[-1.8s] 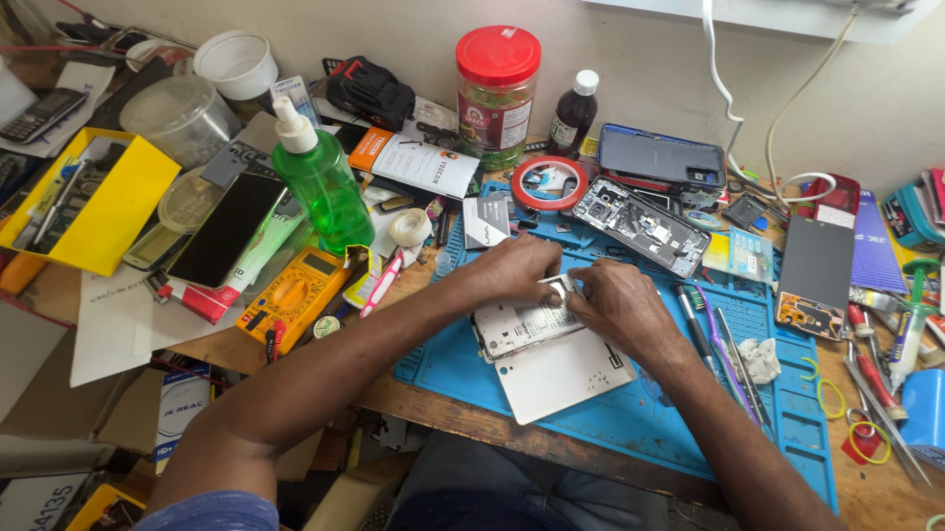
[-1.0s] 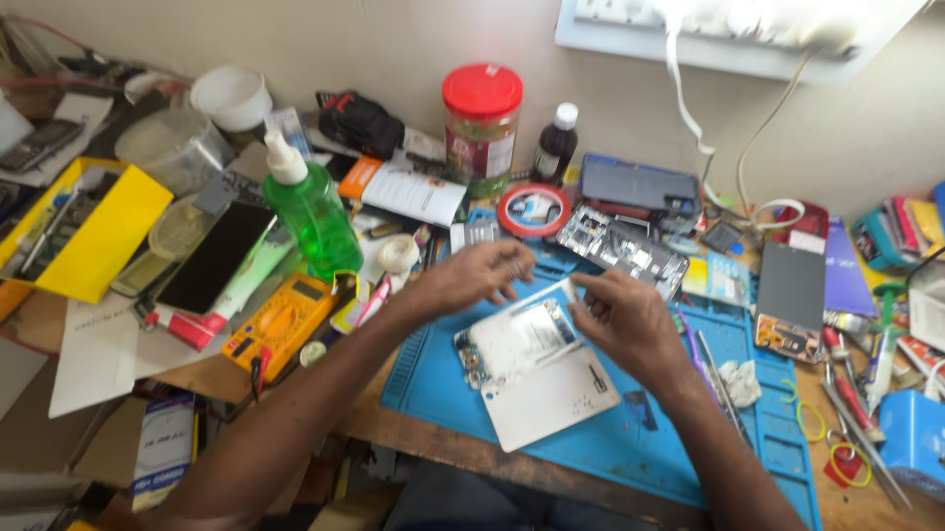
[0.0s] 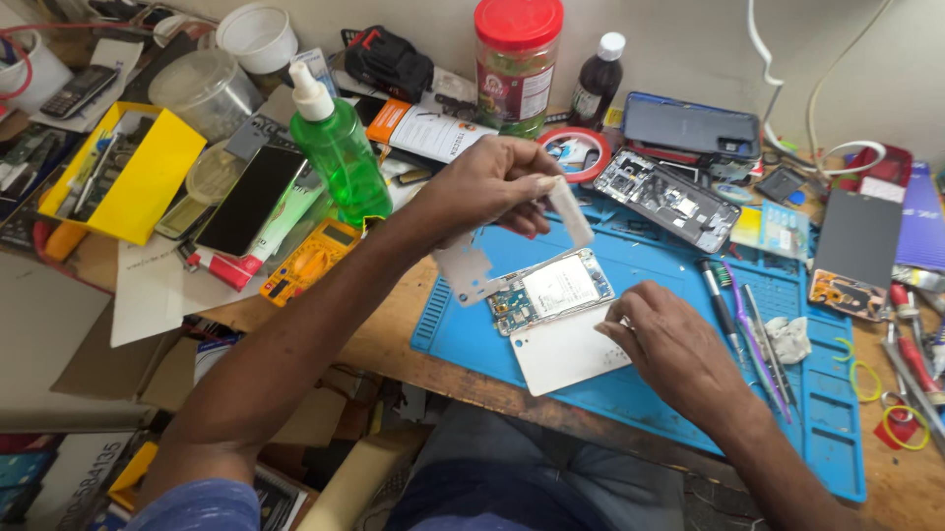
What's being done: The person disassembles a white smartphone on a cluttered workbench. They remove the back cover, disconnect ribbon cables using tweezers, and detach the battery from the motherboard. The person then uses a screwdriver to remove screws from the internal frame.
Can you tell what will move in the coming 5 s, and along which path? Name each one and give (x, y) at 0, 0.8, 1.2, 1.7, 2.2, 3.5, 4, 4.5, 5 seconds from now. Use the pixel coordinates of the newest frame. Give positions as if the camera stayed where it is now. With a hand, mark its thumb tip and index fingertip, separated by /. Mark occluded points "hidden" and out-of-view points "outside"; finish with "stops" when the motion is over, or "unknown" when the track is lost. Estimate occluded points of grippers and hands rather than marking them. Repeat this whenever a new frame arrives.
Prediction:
white phone inner frame: (511, 240) (719, 205) (702, 218) stops
left hand: (545, 183)/(557, 180) (496, 323)/(511, 257) (498, 322)/(503, 262) (497, 314)/(507, 251) (500, 310)/(508, 247) (499, 312)/(501, 246) (499, 309)/(499, 245) (501, 306)/(499, 238) (492, 320)/(490, 255)
right hand: (602, 328)/(617, 317) (769, 235)/(767, 227) (639, 325)/(631, 288) (590, 332)/(583, 302) (575, 325)/(566, 298) (535, 318)/(545, 312) (573, 306)/(574, 292) (655, 320)/(655, 293) (666, 328)/(667, 309)

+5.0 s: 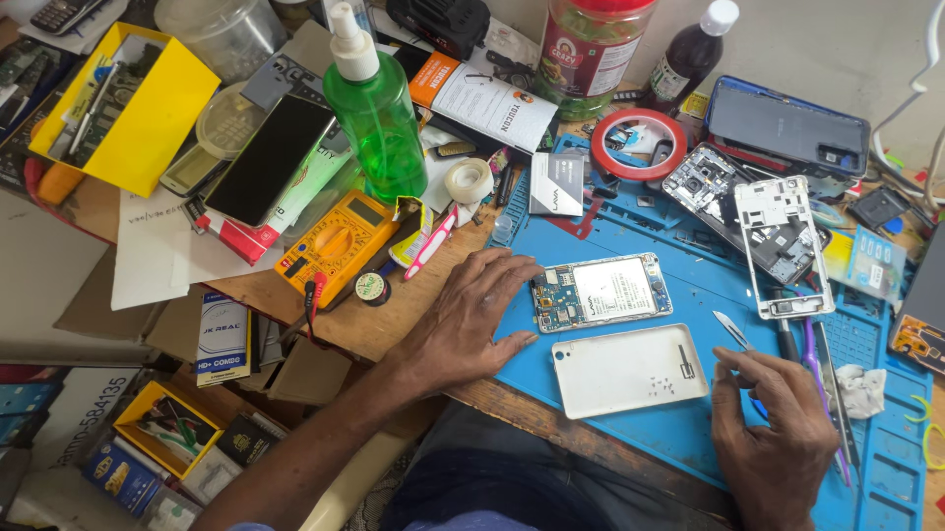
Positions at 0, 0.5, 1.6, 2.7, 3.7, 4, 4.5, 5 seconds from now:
left hand: (527, 340)/(535, 269) (549, 347)/(558, 278) (521, 345)/(530, 284) (522, 334)/(525, 265) (510, 342)/(516, 271) (510, 336)/(524, 295) (509, 335)/(525, 310) (526, 346)/(543, 308)
right hand: (722, 372)/(728, 353) outside outside (654, 385)/(659, 356) (662, 390)/(667, 367) (665, 391)/(672, 372) (653, 384)/(659, 364) (816, 385)/(817, 361)

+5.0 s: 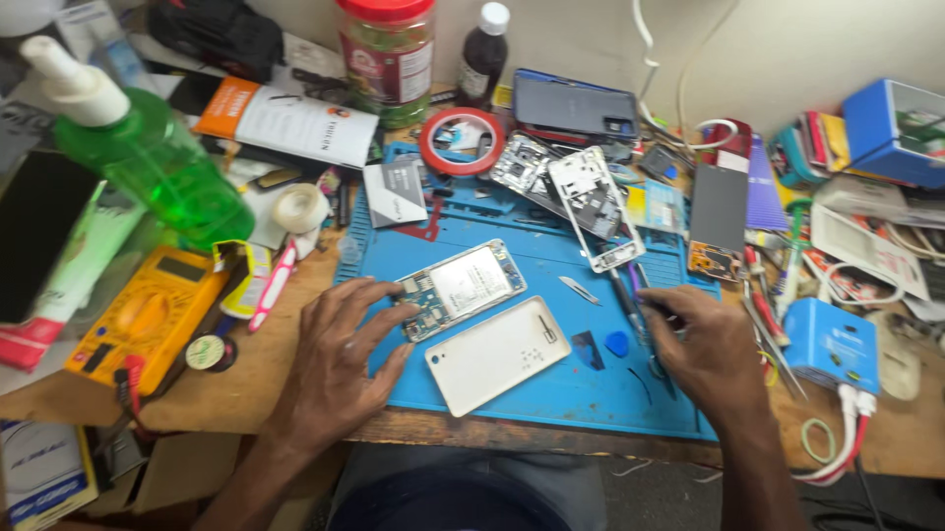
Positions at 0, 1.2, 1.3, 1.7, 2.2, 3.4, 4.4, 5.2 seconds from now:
white phone back cover: (498, 355) (498, 355) (498, 355) (498, 355) (498, 355) (501, 360) (517, 375) (517, 375)
left hand: (404, 353)/(411, 312) (398, 345)/(380, 281) stops
right hand: (645, 311)/(642, 290) (442, 342)/(444, 328) (440, 340)/(444, 329) (435, 334)/(444, 329) (434, 329)/(447, 324) (476, 335)/(480, 327) (432, 332)/(439, 323) (431, 332)/(429, 318)

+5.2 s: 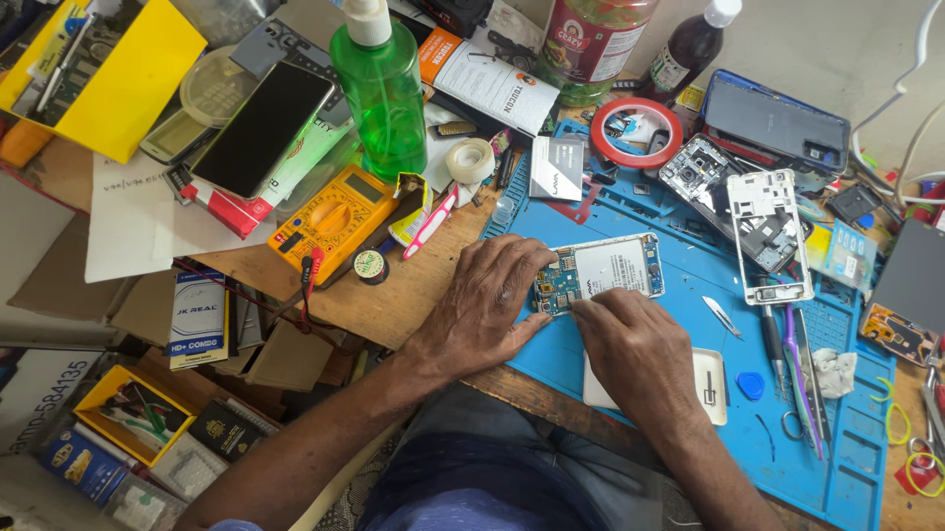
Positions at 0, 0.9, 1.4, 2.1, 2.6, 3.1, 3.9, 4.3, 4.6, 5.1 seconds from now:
opened white smartphone with blue circuit board: (595, 273) (595, 273) (595, 273) (595, 273) (595, 273) (581, 309) (653, 295) (714, 370) (618, 263) (554, 222)
left hand: (545, 321)/(551, 252) (546, 321)/(552, 252) (543, 321)/(550, 251) (545, 322)/(548, 252) (541, 318)/(546, 250) (528, 341)/(541, 280) (595, 291)/(605, 245) (622, 355)/(657, 357) (545, 281)/(540, 253) (501, 269)/(486, 233)
right hand: (576, 321)/(579, 308) (574, 308)/(580, 302) (595, 320)/(593, 301) (572, 316)/(579, 303) (641, 305)/(639, 288) (669, 378)/(656, 363) (748, 321)/(761, 278) (783, 410)/(789, 389) (761, 343)/(757, 326) (719, 305)/(733, 307)

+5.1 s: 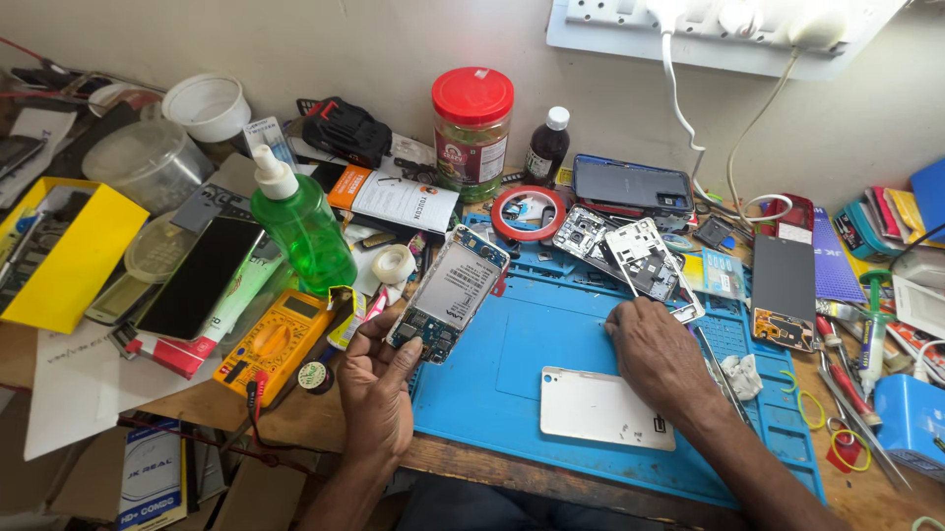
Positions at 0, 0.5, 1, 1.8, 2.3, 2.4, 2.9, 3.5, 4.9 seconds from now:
white phone inner frame: (654, 271) (654, 271) (654, 271) (654, 271) (654, 270) (640, 276) (602, 373) (602, 373) (757, 306)
white phone back cover: (607, 409) (607, 409) (607, 409) (601, 372) (603, 375) (603, 375) (603, 375) (603, 375) (761, 310)
opened white smartphone with blue circuit board: (449, 294) (443, 300) (432, 296) (423, 300) (425, 301) (426, 300) (427, 302) (430, 302) (440, 309)
left hand: (416, 344)/(396, 316) (409, 351)/(388, 323) (399, 349)/(376, 321) (392, 355)/(371, 329) (396, 356)/(373, 329) (394, 354)/(372, 327) (396, 356)/(375, 327) (397, 354)/(379, 324) (402, 359)/(387, 334)
right hand: (605, 326)/(617, 325) (609, 325)/(608, 320) (604, 385)/(618, 382) (604, 415)/(608, 335) (656, 317)/(699, 259) (659, 334)/(695, 265) (636, 425)/(634, 333) (670, 283)/(675, 272) (757, 349)/(811, 284)

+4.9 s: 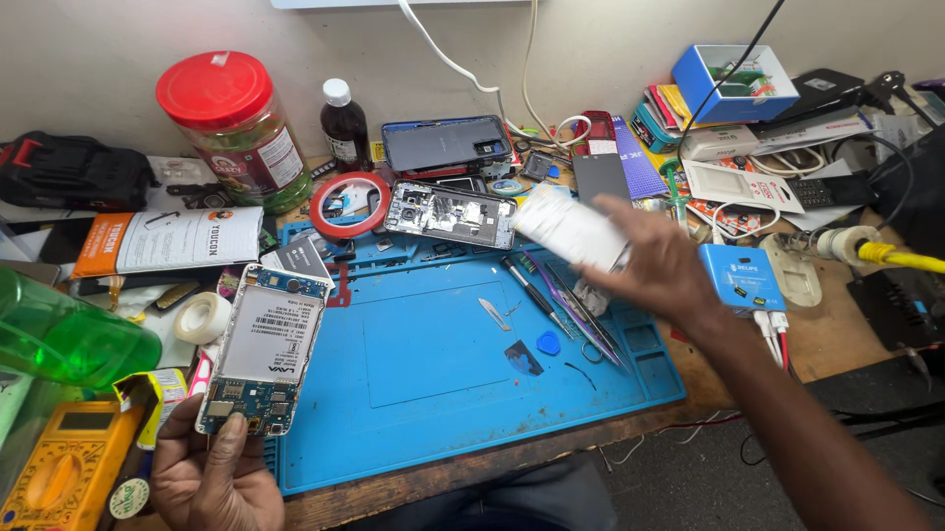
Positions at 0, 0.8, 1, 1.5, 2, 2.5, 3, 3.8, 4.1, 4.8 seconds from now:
white phone inner frame: (573, 230) (620, 167) (601, 161) stops
white phone back cover: (576, 233) (623, 170) (606, 167) stops
opened white smartphone with blue circuit board: (266, 350) (345, 334) (422, 327) (448, 310) (410, 368) (440, 346) (458, 333) (434, 316) (433, 318) (456, 327)
left hand: (237, 423)/(206, 405) (287, 387)/(267, 350) (348, 339)/(346, 299) (399, 287)/(399, 256) (403, 303)/(400, 281) (400, 298)/(410, 272) (410, 324)/(423, 268) stops
right hand: (581, 270)/(604, 198) (595, 193)/(626, 156) (501, 294)/(483, 274) (502, 327)/(491, 310) (549, 352)/(547, 326) (570, 323)/(568, 301) (475, 311)/(471, 299) (441, 298)/(430, 262) (442, 294)/(427, 256) (464, 292)/(453, 261)

